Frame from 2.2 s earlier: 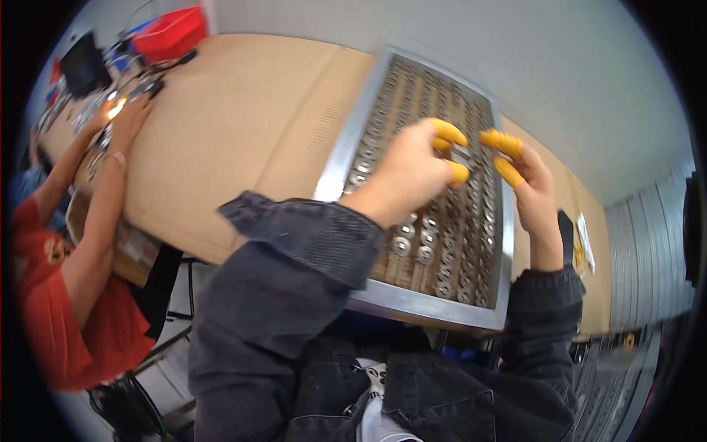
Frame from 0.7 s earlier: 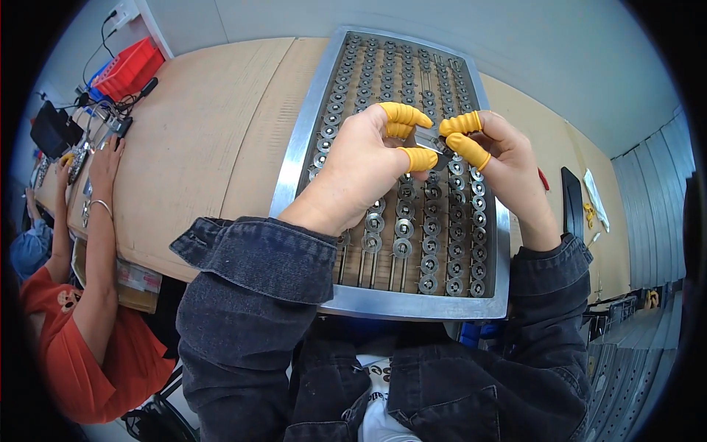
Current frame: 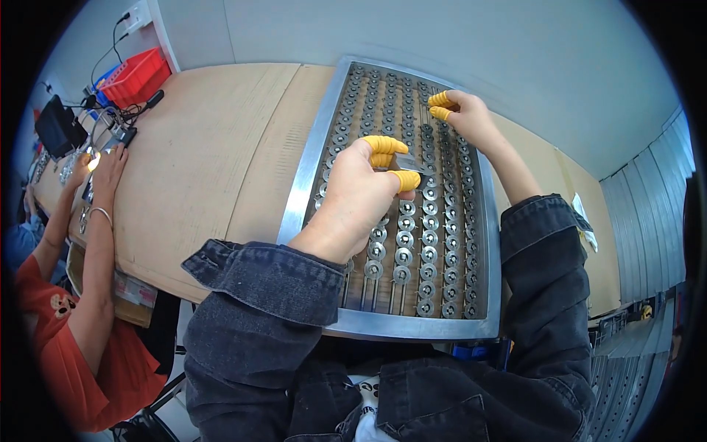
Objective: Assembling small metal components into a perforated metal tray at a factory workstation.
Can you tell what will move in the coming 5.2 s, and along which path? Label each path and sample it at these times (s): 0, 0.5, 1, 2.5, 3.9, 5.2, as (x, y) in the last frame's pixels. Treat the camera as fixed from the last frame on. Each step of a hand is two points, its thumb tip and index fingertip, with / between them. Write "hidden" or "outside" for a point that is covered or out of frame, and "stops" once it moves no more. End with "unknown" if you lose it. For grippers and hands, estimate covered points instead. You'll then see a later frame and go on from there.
small round metal disc: hidden (429, 98) (427, 94) (432, 163) (436, 100) hidden
right hand: (437, 113)/(433, 104) (436, 103)/(433, 96) (431, 106)/(428, 93) (454, 170)/(443, 144) (442, 106)/(439, 98) (437, 139)/(428, 121)

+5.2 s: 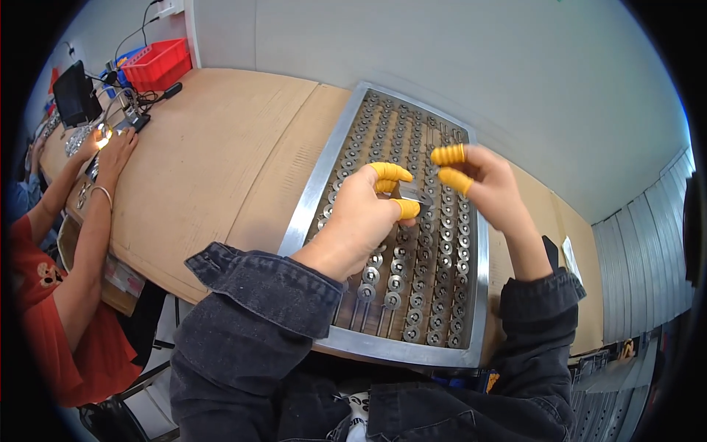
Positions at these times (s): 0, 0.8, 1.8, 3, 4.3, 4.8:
small metal gauge block: (408, 192) (419, 196) (425, 203) (422, 201) (418, 195) (422, 200)
small round metal disc: (434, 169) (438, 193) (438, 207) (439, 124) hidden hidden
left hand: (410, 211)/(407, 183) (416, 215)/(418, 183) (420, 223)/(424, 191) (419, 219)/(418, 191) (414, 215)/(414, 182) (415, 219)/(418, 187)
right hand: (444, 175)/(438, 156) (455, 206)/(450, 179) (447, 213)/(446, 196) (445, 126)/(445, 119) (447, 215)/(440, 188) (448, 204)/(448, 192)

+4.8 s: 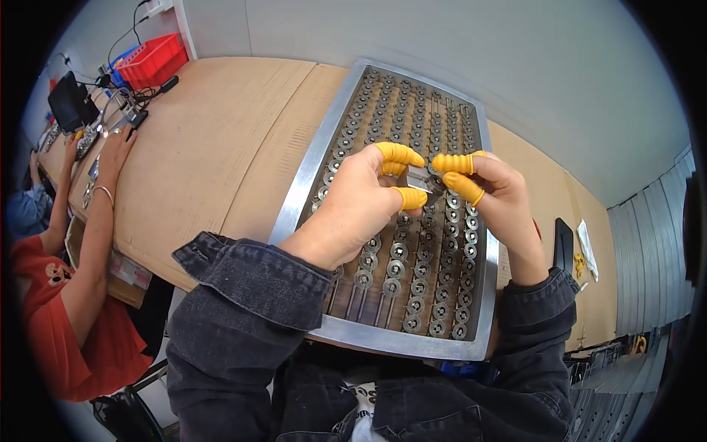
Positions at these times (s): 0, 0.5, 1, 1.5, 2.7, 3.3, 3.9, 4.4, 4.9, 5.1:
small metal gauge block: (419, 179) (418, 180) (418, 180) (418, 180) (417, 182) (420, 181) (420, 162) (427, 168) (427, 175) (419, 174)
small round metal disc: (436, 177) (435, 181) (434, 176) (438, 179) (434, 106) hidden hidden hidden hidden hidden
small round metal disc: hidden hidden hidden hidden hidden hidden (442, 161) (445, 169) (445, 176) (436, 174)
right hand: (449, 182)/(449, 170) (444, 188)/(445, 175) (452, 184)/(444, 156) (455, 180)/(451, 154) (441, 108)/(440, 102) (441, 102)/(442, 98) (453, 159)/(444, 140) (457, 184)/(450, 162) (455, 182)/(452, 170) (448, 181)/(446, 167)

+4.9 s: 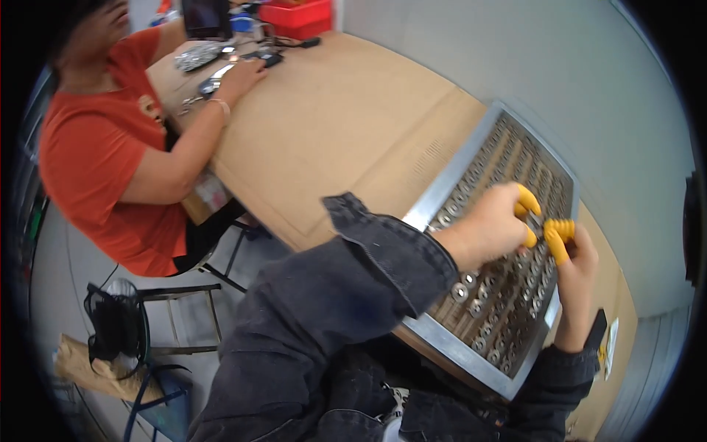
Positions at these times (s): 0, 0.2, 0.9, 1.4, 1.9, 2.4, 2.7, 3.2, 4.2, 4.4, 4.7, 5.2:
small metal gauge block: (535, 224) (529, 221) (532, 224) (534, 222) (519, 219) hidden hidden hidden hidden hidden hidden hidden
small round metal disc: (544, 231) (537, 227) (541, 233) (564, 221) (550, 158) hidden hidden hidden hidden hidden hidden hidden
left hand: (524, 239)/(533, 214) (523, 237)/(529, 211) (523, 239)/(533, 214) (521, 237)/(531, 212) (513, 232)/(517, 207) (518, 230)/(528, 209) (520, 226)/(530, 207) (526, 219)/(536, 205) (530, 213)/(539, 203) stops
right hand: (549, 239)/(550, 228) (545, 236)/(546, 224) (545, 245)/(547, 227) (562, 230)/(565, 207) (554, 164)/(554, 156) (551, 167)/(549, 162) (560, 168)/(558, 160) (578, 231)/(575, 220) (580, 317)/(573, 308) (575, 323)/(569, 313) (567, 329)/(561, 318) (572, 330)/(567, 319)

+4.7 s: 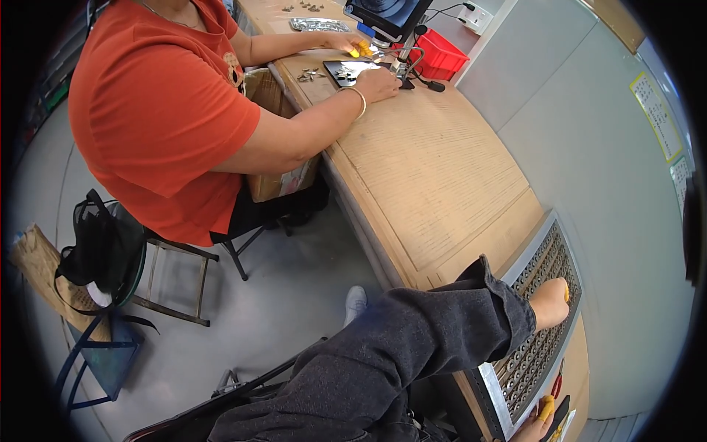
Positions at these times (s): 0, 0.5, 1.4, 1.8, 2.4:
left hand: (552, 309)/(560, 304) (553, 308)/(560, 302) (507, 205)/(509, 197) (487, 219)/(488, 216) (487, 224)/(489, 221)

